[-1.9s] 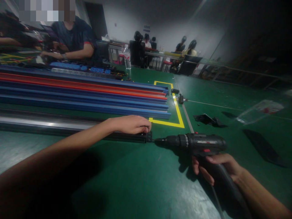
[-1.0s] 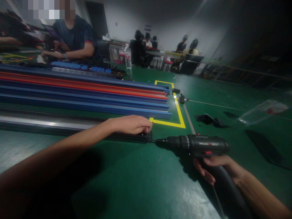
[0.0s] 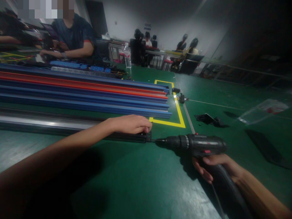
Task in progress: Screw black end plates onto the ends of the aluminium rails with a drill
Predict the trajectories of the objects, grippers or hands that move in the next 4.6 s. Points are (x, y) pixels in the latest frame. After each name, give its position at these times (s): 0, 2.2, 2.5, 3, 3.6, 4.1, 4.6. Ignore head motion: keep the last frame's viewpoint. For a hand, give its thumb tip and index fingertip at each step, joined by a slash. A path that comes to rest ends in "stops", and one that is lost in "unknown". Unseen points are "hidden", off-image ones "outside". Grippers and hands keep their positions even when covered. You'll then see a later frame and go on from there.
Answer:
long aluminium rail with black end plate: (68, 126) (46, 128) (53, 125) (50, 123) (49, 125) (50, 125) (55, 125)
left hand: (145, 129)/(146, 134) (154, 196)/(169, 192) (145, 132)/(153, 120) (141, 145)/(148, 133) stops

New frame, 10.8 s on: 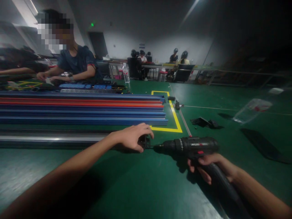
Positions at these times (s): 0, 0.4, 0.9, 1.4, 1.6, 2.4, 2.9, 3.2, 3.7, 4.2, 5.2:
black cordless drill: (197, 148) (205, 141) (215, 136) (213, 138) (210, 141) (198, 152) stops
long aluminium rail with black end plate: (69, 139) (61, 139) stops
left hand: (142, 152)/(153, 139) (151, 126)/(151, 128) (149, 133)/(150, 130) (154, 123)/(153, 124) (151, 121)/(149, 124) (137, 138)/(138, 139) (137, 142)/(138, 146) (137, 139)/(137, 141) (138, 141)/(138, 142) stops
right hand: (200, 161)/(190, 164) (206, 152)/(196, 153) (212, 145)/(200, 142) (211, 149)/(199, 145) (209, 153)/(197, 150) (204, 169)/(191, 173) stops

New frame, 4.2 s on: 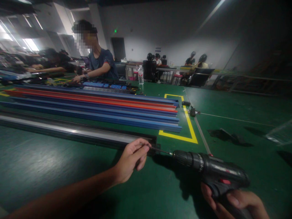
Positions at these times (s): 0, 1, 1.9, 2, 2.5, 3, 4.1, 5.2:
small black screw: (151, 147) (151, 148) (151, 147) (151, 147) (152, 151) (151, 153) (151, 148) (151, 153)
left hand: (149, 147)/(149, 148) (150, 147)/(148, 147) (147, 151)/(148, 153) (148, 153)/(149, 153) (149, 154)/(152, 151) (147, 153)/(151, 151) (148, 151)/(148, 149) (150, 154)/(151, 151)

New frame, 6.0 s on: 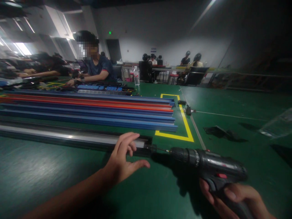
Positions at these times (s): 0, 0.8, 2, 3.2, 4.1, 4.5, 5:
black cordless drill: (217, 168) (214, 158) (212, 158) (218, 158) (224, 163) (222, 163) (221, 161)
long aluminium rail with black end plate: (76, 137) (92, 138) (92, 138) (86, 143) (80, 143) stops
small black screw: (150, 147) (154, 141) (154, 141) (157, 150) hidden hidden hidden
left hand: (146, 163)/(137, 135) (150, 155)/(153, 139) (150, 155)/(154, 139) (153, 169)/(156, 148) stops
right hand: (224, 190)/(207, 192) (221, 175)/(203, 174) (218, 177)/(201, 173) (227, 175)/(212, 177) (224, 177)/(215, 184) (225, 179)/(214, 182) (224, 176)/(214, 182)

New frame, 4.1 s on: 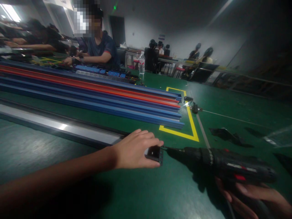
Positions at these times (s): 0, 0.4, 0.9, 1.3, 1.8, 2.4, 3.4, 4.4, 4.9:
black cordless drill: (235, 169) (234, 169) (229, 166) stops
long aluminium rail with black end plate: (78, 131) (78, 131) (80, 131) (80, 131) (79, 132) (80, 132) (76, 132) (82, 135) (84, 135)
right hand: (234, 184)/(221, 188) (236, 186)/(221, 186) (231, 182)/(219, 185) (231, 181)/(220, 184) (232, 182)/(217, 183) (231, 182)/(219, 185) (230, 179)/(216, 182) (230, 181)/(217, 183) (231, 183)/(218, 185)

